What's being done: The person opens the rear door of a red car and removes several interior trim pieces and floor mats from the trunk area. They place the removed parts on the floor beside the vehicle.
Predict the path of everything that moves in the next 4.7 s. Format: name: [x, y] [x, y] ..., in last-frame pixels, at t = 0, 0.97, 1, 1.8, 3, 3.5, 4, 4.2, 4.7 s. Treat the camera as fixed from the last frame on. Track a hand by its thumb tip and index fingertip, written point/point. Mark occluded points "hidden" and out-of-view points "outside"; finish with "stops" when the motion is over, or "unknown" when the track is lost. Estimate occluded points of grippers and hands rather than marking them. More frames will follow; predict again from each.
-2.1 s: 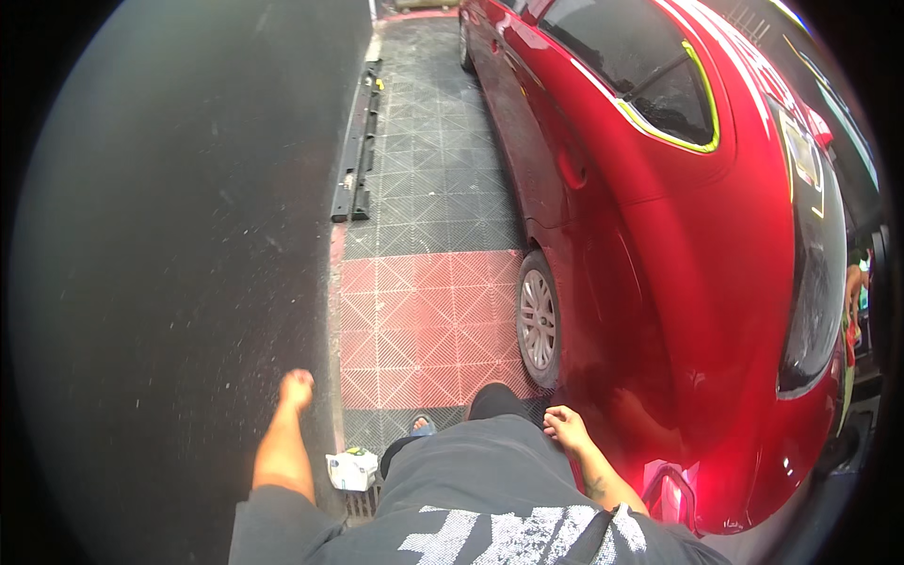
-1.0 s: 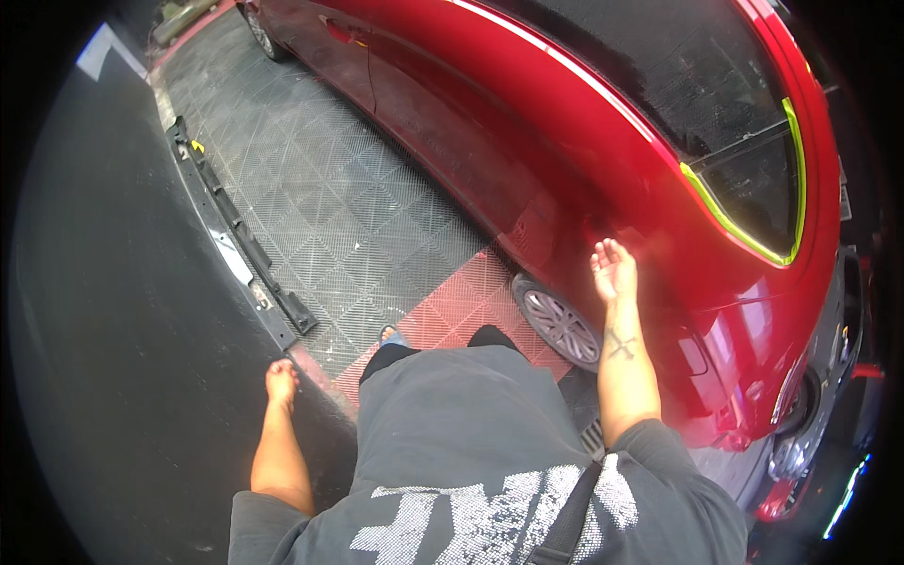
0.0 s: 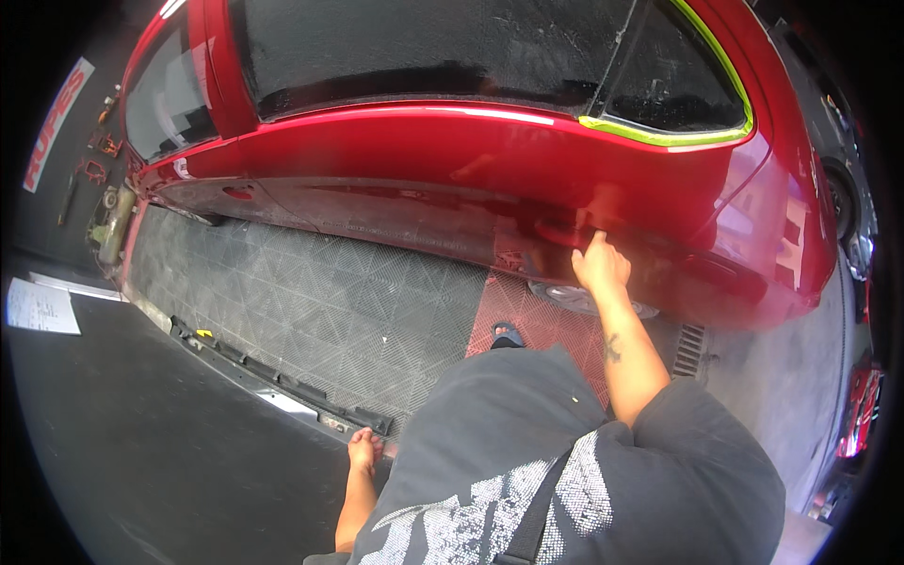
left hand: [368, 429]/[371, 429] [368, 415]/[369, 415] [368, 416]/[369, 415] [388, 432]/[389, 428] [401, 453]/[402, 448] [374, 417]/[377, 415] [309, 357]/[310, 357] [295, 357]/[297, 359] [216, 351]/[218, 352]
right hand: [579, 252]/[603, 239] [583, 225]/[586, 223] [583, 225]/[585, 224] [592, 259]/[596, 238] [582, 285]/[600, 256] [573, 290]/[603, 261] [581, 308]/[614, 285] [582, 333]/[619, 315] [410, 297]/[429, 283]

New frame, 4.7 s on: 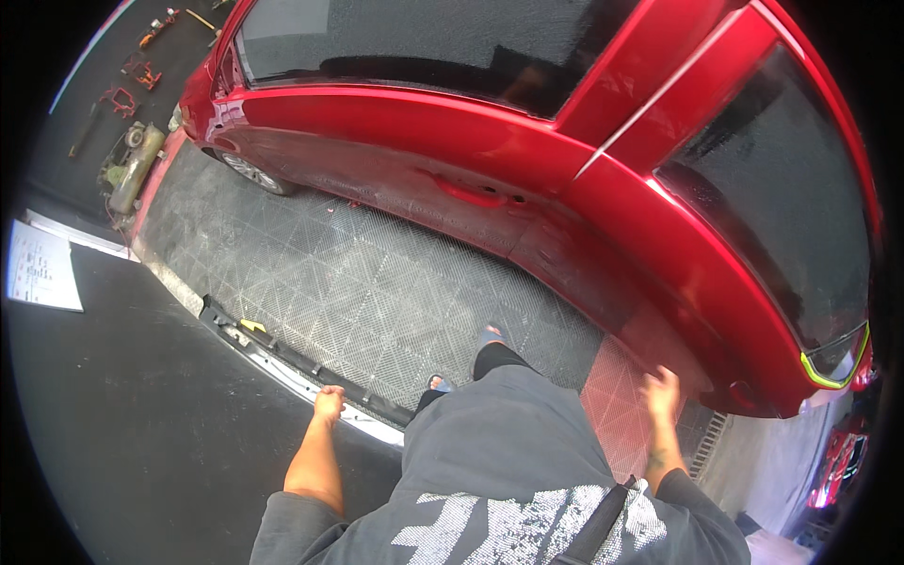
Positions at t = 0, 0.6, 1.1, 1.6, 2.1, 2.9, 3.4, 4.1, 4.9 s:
red car front door: [417, 124] [417, 124] [417, 124] [417, 124] [417, 124] [417, 124] [416, 144] [384, 189] [206, 276]
left hand: [343, 390]/[344, 391] [319, 387]/[320, 387] [249, 313]/[250, 311] [273, 319]/[276, 315] [264, 355]/[264, 353] [270, 298]/[276, 295] [333, 86]/[346, 59] unknown
right hand: [650, 377]/[662, 366] [466, 218]/[497, 200] [474, 200]/[492, 193] [488, 226]/[501, 202] [479, 189]/[491, 187] [471, 247]/[483, 233] [410, 302]/[448, 285] [570, 413]/[577, 399] [580, 364]/[586, 354]

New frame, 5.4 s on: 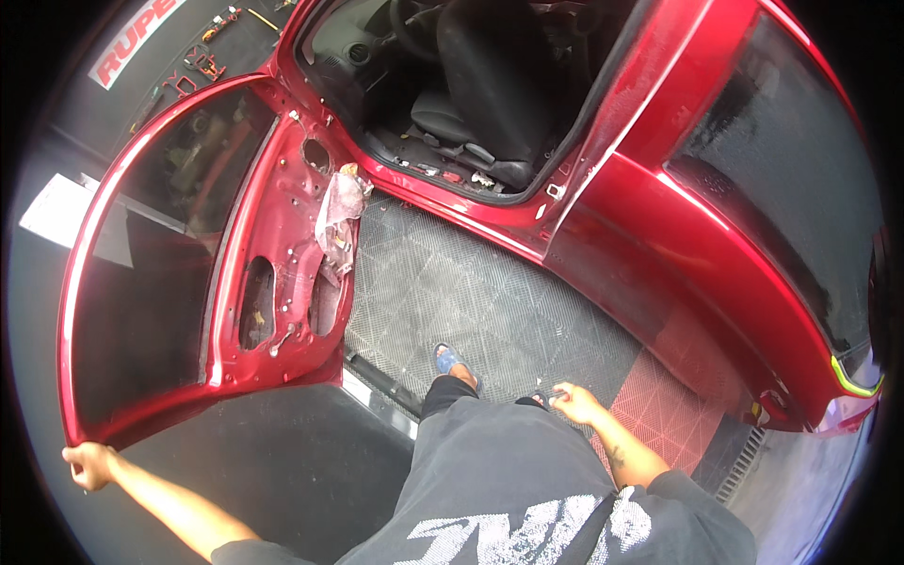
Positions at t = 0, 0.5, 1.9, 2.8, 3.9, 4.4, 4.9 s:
red car front door: [212, 254] [221, 218] [261, 172] stops
red car rear door with yellow tape: [727, 240] [727, 240] [727, 240] [727, 240] [727, 240] [727, 240] [790, 282]
left hand: [65, 450]/[75, 456] [111, 361]/[101, 384] [441, 38]/[454, 49] [451, 34]/[472, 43] [542, 284]/[536, 286] [836, 384]/[847, 387] unknown
right hand: [550, 402]/[555, 388] [516, 300]/[523, 287] [473, 189]/[491, 189] [445, 295]/[449, 310] [479, 400]/[484, 409] [577, 478]/[577, 486] [629, 518]/[627, 519]

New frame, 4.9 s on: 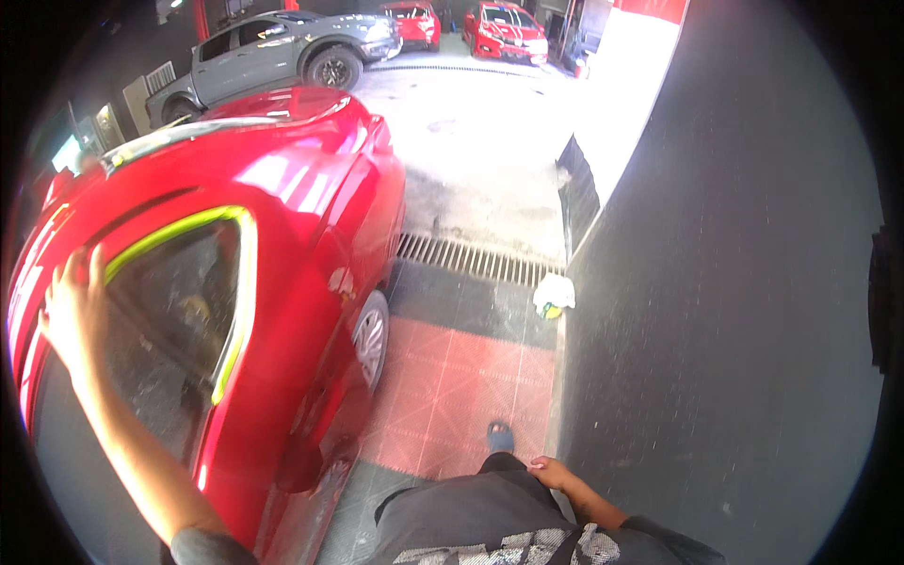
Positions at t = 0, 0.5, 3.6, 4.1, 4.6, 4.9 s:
red car rear door with yellow tape: [198, 395] [198, 424] hidden hidden hidden outside
left hand: [93, 267]/[79, 248] [89, 251]/[75, 270] unknown
right hand: [527, 470]/[532, 461] [493, 314]/[491, 308] [323, 367]/[318, 373] [313, 366]/[311, 373] [291, 383]/[292, 392] [265, 393]/[265, 398]

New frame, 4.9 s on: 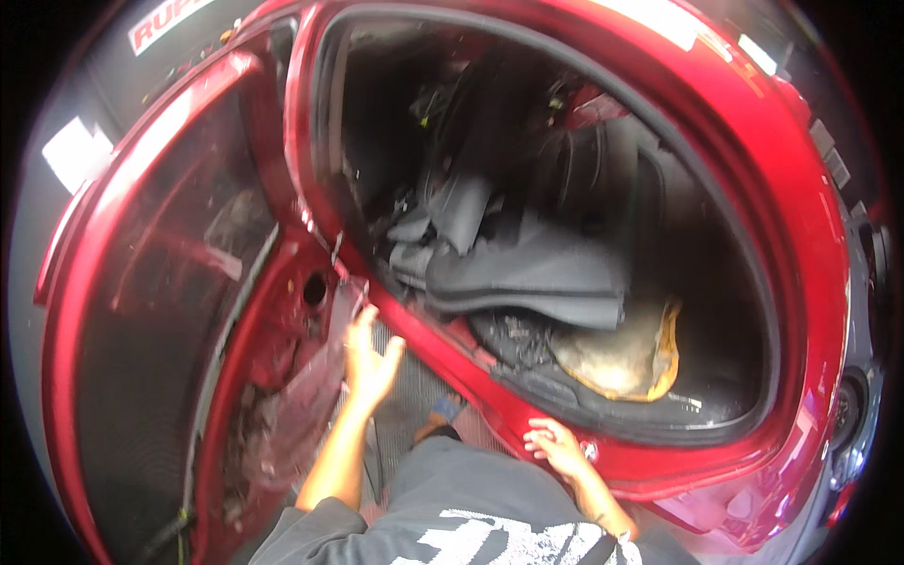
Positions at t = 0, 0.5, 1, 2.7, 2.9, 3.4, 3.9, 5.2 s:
large dark grey door trim panel: hidden [470, 166] [429, 179] [455, 276] [458, 308] [460, 484] [453, 518] outside
left hand: [387, 344]/[362, 313] [485, 206]/[449, 175] [443, 191]/[421, 157] [399, 264]/[396, 264] [406, 306]/[406, 298] [446, 486]/[448, 473] [446, 518]/[444, 521] [529, 497]/[531, 478]
right hand: [529, 436]/[526, 423] [545, 449]/[553, 440] [541, 489]/[546, 484] [494, 327]/[498, 305] [510, 433]/[515, 403] outside outside outside

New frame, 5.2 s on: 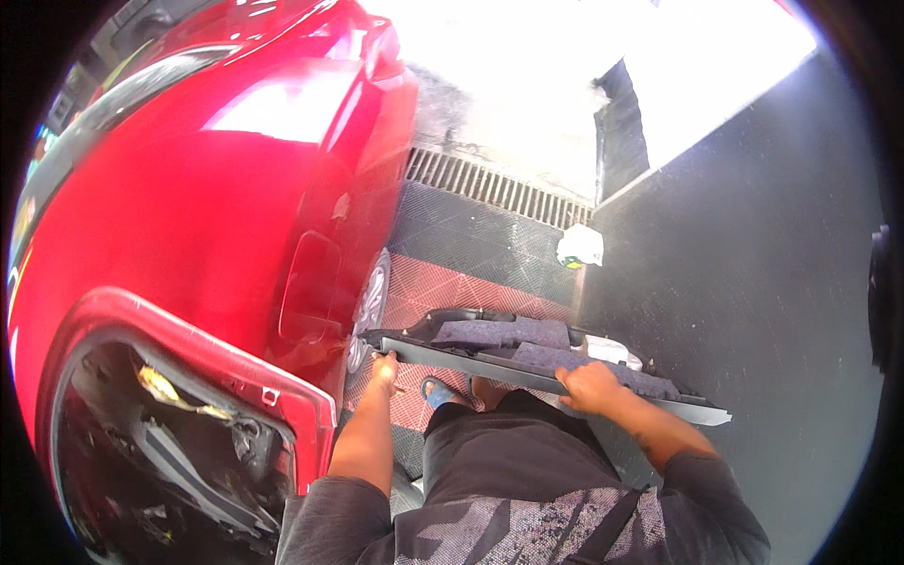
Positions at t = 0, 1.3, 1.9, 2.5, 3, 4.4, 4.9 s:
large dark grey door trim panel: [530, 360] [591, 181] [622, 129] [627, 145] [599, 141] [622, 143] [622, 143]
left hand: [393, 351]/[377, 352] [410, 277]/[408, 282] [443, 129]/[437, 134] [473, 104]/[465, 110] [469, 130]/[460, 137] [500, 130]/[491, 136] [502, 189]/[491, 194]
right hand: [565, 402]/[569, 379] [620, 208]/[632, 215] [641, 130]/[643, 146] [637, 162]/[643, 152] [593, 147]/[605, 160] [640, 160]/[635, 147] [598, 157]/[589, 153]

